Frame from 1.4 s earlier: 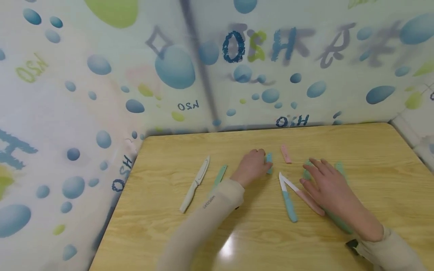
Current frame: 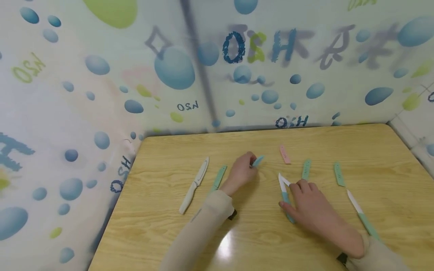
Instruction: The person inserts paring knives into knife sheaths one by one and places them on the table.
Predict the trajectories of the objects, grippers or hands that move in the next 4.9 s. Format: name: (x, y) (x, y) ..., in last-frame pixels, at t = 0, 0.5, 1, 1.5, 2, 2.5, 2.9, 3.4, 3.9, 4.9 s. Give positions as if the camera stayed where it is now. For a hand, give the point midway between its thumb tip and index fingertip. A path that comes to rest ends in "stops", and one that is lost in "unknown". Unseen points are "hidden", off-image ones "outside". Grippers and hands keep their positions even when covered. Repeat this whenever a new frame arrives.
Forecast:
blue knife sheath: (258, 162) (251, 161) (235, 158) (235, 159) (236, 161) (235, 162) (236, 163) (236, 163) (237, 163) (243, 167)
blue-handled paring knife: (285, 197) (283, 198) (280, 186) (281, 176) (278, 177) (275, 179) (273, 179) (271, 178) stops
left hand: (252, 165) (246, 163) (234, 157) (234, 159) (232, 157) (232, 158) (232, 158) (233, 158) (233, 159) (239, 163)
right hand: (282, 197) (283, 202) (279, 190) (278, 181) (275, 182) (271, 183) (269, 184) stops

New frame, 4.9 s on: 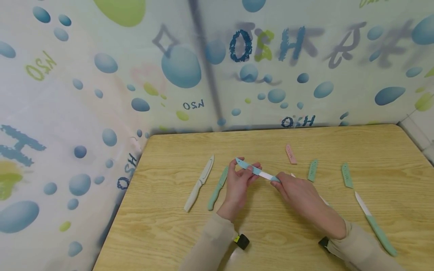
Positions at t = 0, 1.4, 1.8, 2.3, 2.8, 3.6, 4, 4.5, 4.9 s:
blue knife sheath: (248, 166) (255, 170) (255, 170) (256, 170) (248, 166) (240, 173) (240, 175) stops
blue-handled paring knife: (275, 179) (273, 179) (272, 179) (271, 178) (255, 186) (236, 192) (235, 192) (238, 197) (238, 197)
left hand: (244, 162) (251, 165) (252, 166) (252, 166) (245, 161) (237, 169) (237, 172) (236, 168) (233, 168)
right hand: (272, 184) (270, 184) (270, 184) (269, 185) (271, 180) (278, 183) (278, 183) (282, 180) (292, 176)

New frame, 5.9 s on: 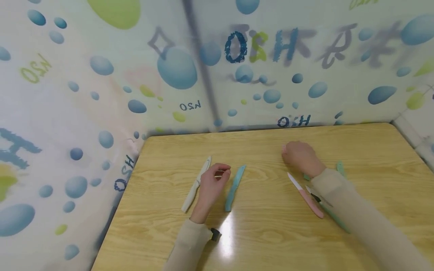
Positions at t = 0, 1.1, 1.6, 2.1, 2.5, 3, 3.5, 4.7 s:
pink knife sheath: hidden (274, 157) (264, 176) (265, 181) (265, 181) (270, 187) hidden (238, 171)
left hand: (226, 170) (237, 167) (238, 169) (241, 171) (252, 176) (264, 183) (262, 177) (237, 166)
right hand: (285, 153) (274, 165) (266, 180) (276, 174) (293, 175) (296, 178) (297, 178) (300, 193)

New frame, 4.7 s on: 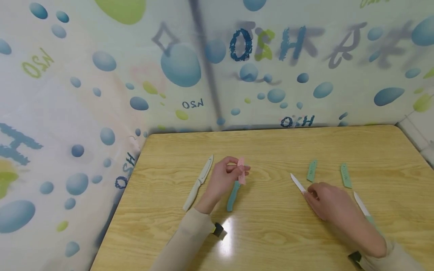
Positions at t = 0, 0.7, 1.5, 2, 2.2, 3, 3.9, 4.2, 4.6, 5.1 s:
pink knife sheath: (241, 171) (234, 169) (230, 166) (233, 167) (235, 168) (239, 171) (241, 172) (241, 172) (242, 173) (248, 176)
pink-handled paring knife: (307, 195) (305, 194) (293, 195) (286, 192) (283, 192) (278, 191) (277, 190) stops
left hand: (240, 166) (232, 163) (225, 161) (227, 162) (229, 162) (231, 166) (234, 167) (234, 167) (235, 168) (241, 171)
right hand: (303, 194) (305, 199) (291, 197) (281, 195) (279, 195) (273, 194) (272, 194) stops

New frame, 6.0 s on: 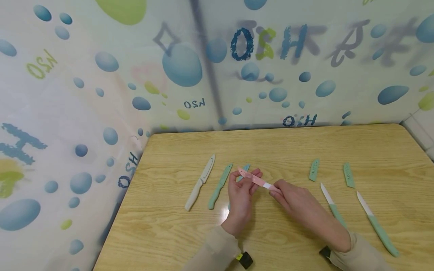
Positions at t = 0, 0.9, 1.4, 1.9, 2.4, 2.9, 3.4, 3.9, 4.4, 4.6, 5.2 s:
pink knife sheath: (252, 178) (254, 179) (256, 180) (260, 170) (264, 171) (263, 176) stops
pink-handled paring knife: (274, 189) (273, 189) (273, 189) (271, 188) (262, 190) (259, 192) stops
green knife sheath: (314, 170) (314, 170) (314, 170) (314, 170) (314, 170) (314, 170) (314, 170) (314, 170) (300, 167) (296, 168) (298, 175)
left hand: (244, 172) (247, 174) (248, 173) (253, 160) (260, 163) (258, 167) (252, 165) (248, 169) (246, 171) (250, 170) (290, 161)
right hand: (269, 192) (268, 192) (268, 193) (274, 186) (291, 183) (296, 185) (317, 171) (315, 173) (296, 173) (293, 172) (322, 175)

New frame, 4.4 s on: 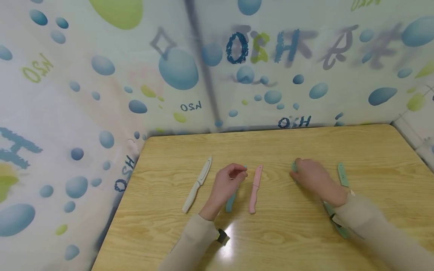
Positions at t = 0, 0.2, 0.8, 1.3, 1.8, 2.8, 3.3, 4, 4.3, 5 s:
green knife sheath: (295, 167) (291, 168) (293, 175) (294, 179) (294, 179) (284, 173) (280, 167) (260, 166) (250, 167) (243, 167)
green-handled paring knife: (330, 212) (330, 212) (330, 212) (330, 212) (330, 212) (330, 212) (330, 212) (321, 204) (318, 203) (300, 186)
left hand: (242, 171) (246, 171) (285, 161) (291, 169) (290, 170) (284, 171) (281, 159) (257, 158) (247, 160) (238, 161)
right hand: (291, 173) (289, 173) (317, 175) (318, 176) (315, 174) (316, 180) (321, 194) (325, 212) (321, 209) (303, 192)

